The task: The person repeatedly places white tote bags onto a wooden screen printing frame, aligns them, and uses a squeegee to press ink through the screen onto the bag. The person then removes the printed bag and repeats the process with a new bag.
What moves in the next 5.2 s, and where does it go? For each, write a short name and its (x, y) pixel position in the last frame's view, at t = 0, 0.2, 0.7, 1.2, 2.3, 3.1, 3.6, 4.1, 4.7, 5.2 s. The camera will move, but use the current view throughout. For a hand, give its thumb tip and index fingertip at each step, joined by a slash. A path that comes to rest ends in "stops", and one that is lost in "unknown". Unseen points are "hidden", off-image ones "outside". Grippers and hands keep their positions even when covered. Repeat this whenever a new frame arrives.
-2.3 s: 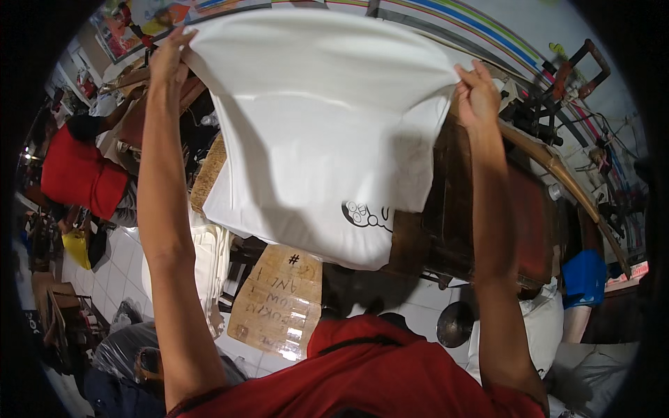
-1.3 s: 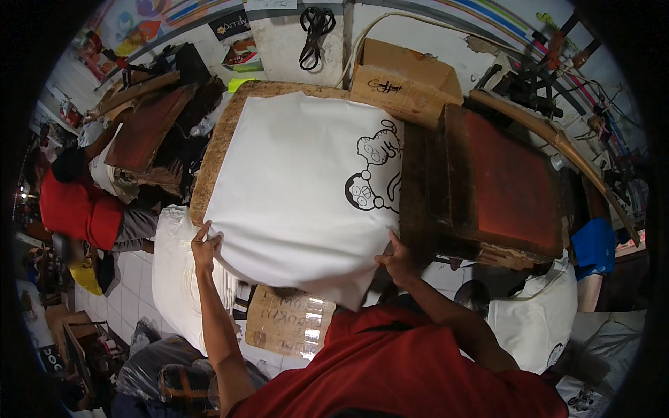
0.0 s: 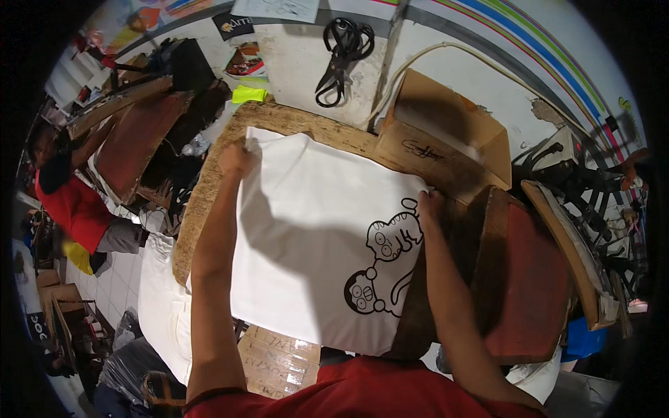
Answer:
white cartoon-print shirt: (319, 240) (321, 237) (320, 238) (322, 236) (322, 236) (326, 256) stops
white cartoon-print shirt: (531, 378) (531, 378) (531, 378) (531, 378) (531, 378) (531, 378) (531, 378) (519, 395) (518, 398) (518, 408)
left hand: (252, 153)/(244, 148) (241, 142)/(235, 140) (264, 146)/(260, 136) (285, 146)/(281, 139) (253, 141)/(250, 130) (374, 294)/(373, 269) (404, 360)/(406, 342) (495, 376)/(495, 369) (488, 371)/(486, 368) (495, 402)/(496, 395)
right hand: (421, 195)/(424, 193) (422, 186)/(423, 181) (419, 185)/(425, 183) (424, 183)/(426, 182) (427, 183)/(432, 176) (333, 344)/(318, 311) (504, 383)/(507, 372) outside outside outside

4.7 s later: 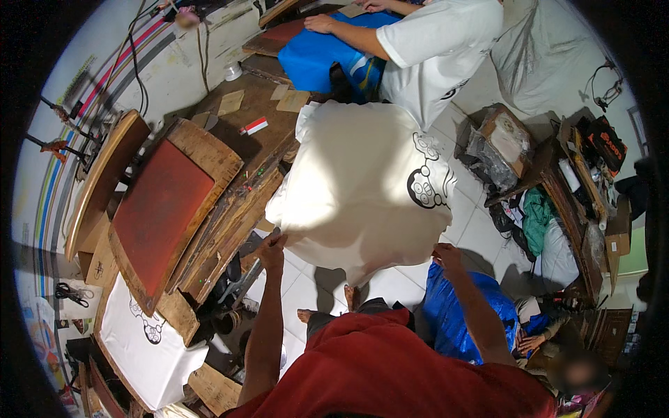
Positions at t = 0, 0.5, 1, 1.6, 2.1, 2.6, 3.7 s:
white cartoon-print shirt: (364, 186) (365, 194) (392, 197) (316, 189) (200, 323) (163, 272) (162, 244)
left hand: (285, 236)/(282, 237) (299, 250)/(301, 240) (385, 103)/(393, 99) (122, 167)/(136, 136) (115, 409)/(108, 403) (57, 324)/(53, 316) (164, 339)/(158, 332)
right hand: (436, 245)/(437, 247) (441, 244)/(441, 245) (456, 225)/(454, 225) (414, 191)/(401, 178) (341, 82)/(355, 50) (113, 117)/(113, 98) (219, 227)/(217, 224)

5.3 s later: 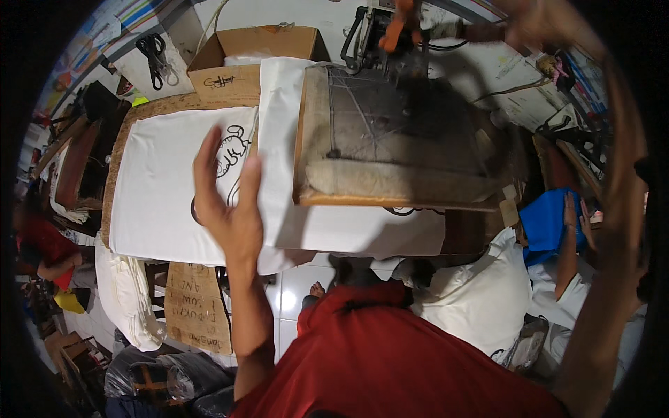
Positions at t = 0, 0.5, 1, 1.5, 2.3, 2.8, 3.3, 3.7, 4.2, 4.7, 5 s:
white cartoon-print shirt: (314, 222) (314, 222) (314, 222) (314, 222) (314, 222) (314, 222) (347, 178) (351, 187) (242, 382) (92, 254) (111, 208)
heat press lid with lever handle: hidden (371, 115) (361, 123) (356, 111) (362, 134) (388, 113) (410, 95) (425, 84) stops
left hand: (263, 164)/(226, 138) (473, 189)/(452, 128) (456, 182)/(435, 145) (439, 181)/(431, 153) (464, 128)/(446, 94) (232, 210)/(233, 212) (272, 235)/(282, 230) (224, 242)/(232, 233) (112, 283)/(115, 269) (26, 219)/(24, 213) (50, 158)/(48, 149)

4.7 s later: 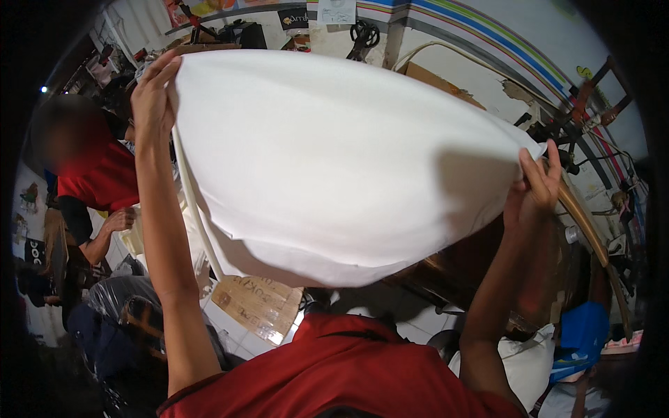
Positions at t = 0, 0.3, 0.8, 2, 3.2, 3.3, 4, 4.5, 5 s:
white cartoon-print shirt: (334, 167) (328, 150) (326, 107) (315, 175) (329, 168) stops
white cartoon-print shirt: (523, 368) (523, 368) (523, 368) (523, 368) (501, 392) (501, 398) outside (518, 402) (535, 367)
left hand: (176, 61)/(174, 54) (228, 43)/(225, 34) (202, 73)/(200, 62) (220, 197)/(219, 182) (479, 363)/(482, 361) (484, 371)/(485, 371) outside (563, 369)/(572, 362) (539, 363)/(550, 303)
right hand: (522, 153)/(542, 141) (456, 99)/(475, 92) (439, 154)/(474, 129) (349, 279)/(371, 258) outside outside outside outside unknown

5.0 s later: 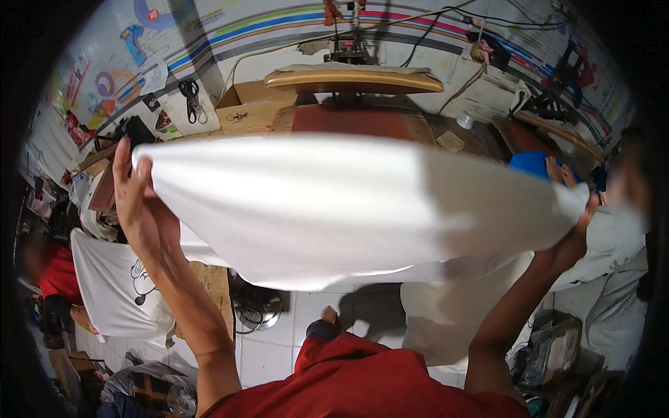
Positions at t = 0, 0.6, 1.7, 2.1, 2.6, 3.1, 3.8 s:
white cartoon-print shirt: (350, 209) (285, 64) (322, 171) (323, 174) (331, 175) (298, 176) (298, 176)
heat press lid with lever handle: (353, 78) (353, 78) (353, 78) (353, 78) (348, 92) (342, 107) (331, 121)
left hand: (145, 162)/(137, 141) (156, 86)/(153, 70) (227, 226)/(230, 217) (228, 231)/(231, 222) (231, 231)/(229, 222) (228, 154)/(221, 151) (380, 113)/(366, 97)
right hand: (579, 214)/(585, 184) (506, 72)/(507, 54) (384, 238)/(383, 232) (380, 244)/(378, 239) unknown

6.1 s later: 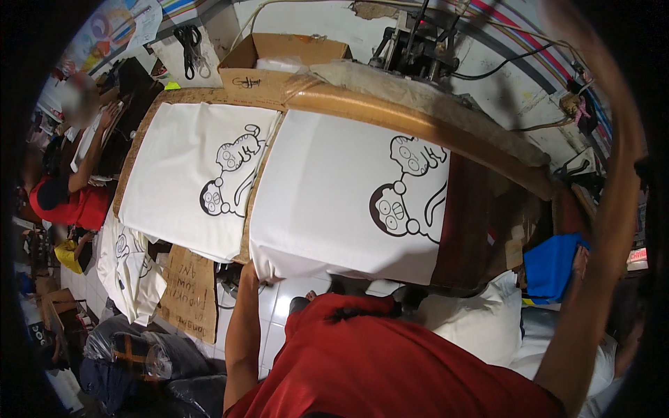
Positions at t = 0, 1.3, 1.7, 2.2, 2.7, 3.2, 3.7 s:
white cartoon-print shirt: (350, 199) (125, 202) (117, 149) (140, 159) (188, 190) (190, 183) (192, 176)
heat press lid with lever handle: (418, 110) (302, 94) stops
left hand: (273, 242)/(285, 243) (58, 162)/(56, 153) (64, 116)/(64, 108) (89, 177)/(87, 164) (129, 221)/(126, 209) (129, 226)/(127, 215) (170, 219)/(158, 203)
right hand: (546, 191)/(528, 151) (218, 102)/(262, 58) (191, 51)/(235, 19) (187, 176)/(220, 134) (223, 250)/(246, 223) (225, 267)/(243, 239) (235, 282)/(242, 260)

